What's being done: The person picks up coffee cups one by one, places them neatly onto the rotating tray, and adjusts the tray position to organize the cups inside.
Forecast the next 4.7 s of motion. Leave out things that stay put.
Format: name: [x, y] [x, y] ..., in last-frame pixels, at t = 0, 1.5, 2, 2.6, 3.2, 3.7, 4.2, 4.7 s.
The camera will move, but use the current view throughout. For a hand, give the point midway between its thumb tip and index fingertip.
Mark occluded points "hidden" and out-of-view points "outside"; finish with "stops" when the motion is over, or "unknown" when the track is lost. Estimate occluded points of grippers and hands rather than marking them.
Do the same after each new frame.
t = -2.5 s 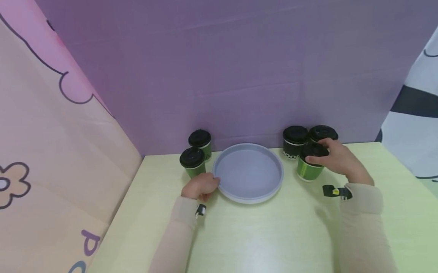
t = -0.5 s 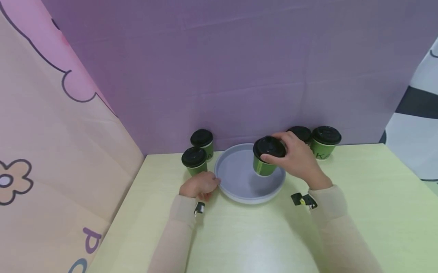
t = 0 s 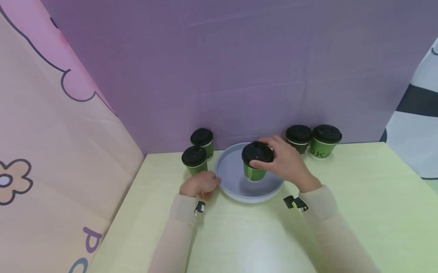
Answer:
green coffee cup with black lid: [257, 161] [239, 173] [236, 172] [235, 172] [233, 170] stops
right hand: [256, 153] [237, 166] [235, 164] [237, 159] [260, 149] [286, 140] [297, 139] [299, 139]

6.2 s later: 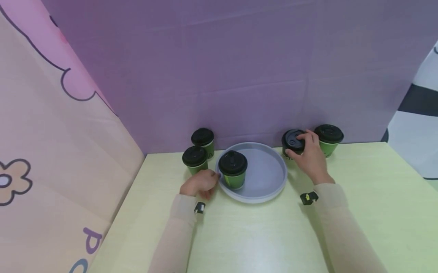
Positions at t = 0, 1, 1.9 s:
right hand: [294, 144] [294, 147] [298, 131]

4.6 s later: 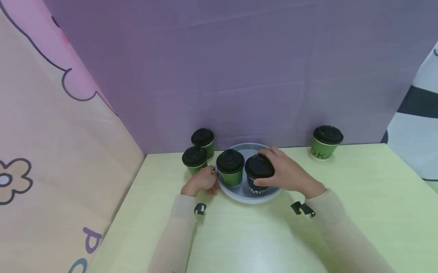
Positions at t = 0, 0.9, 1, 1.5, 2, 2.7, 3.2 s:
right hand: [257, 167] [253, 169] [254, 169] [254, 166] [282, 143] [321, 133] [327, 136]

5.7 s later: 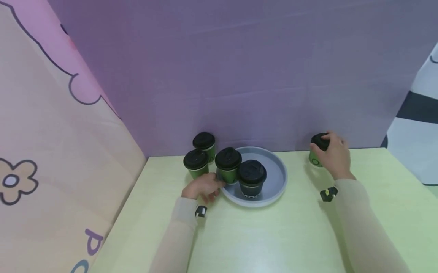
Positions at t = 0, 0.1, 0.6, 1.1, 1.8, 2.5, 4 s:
green coffee cup with dark lettering: [320, 149] [320, 150] [320, 151] [319, 151] [320, 152] [319, 152] [307, 148]
right hand: [318, 139] [318, 138] [318, 135] [315, 139] [317, 140] [317, 143] [308, 133]

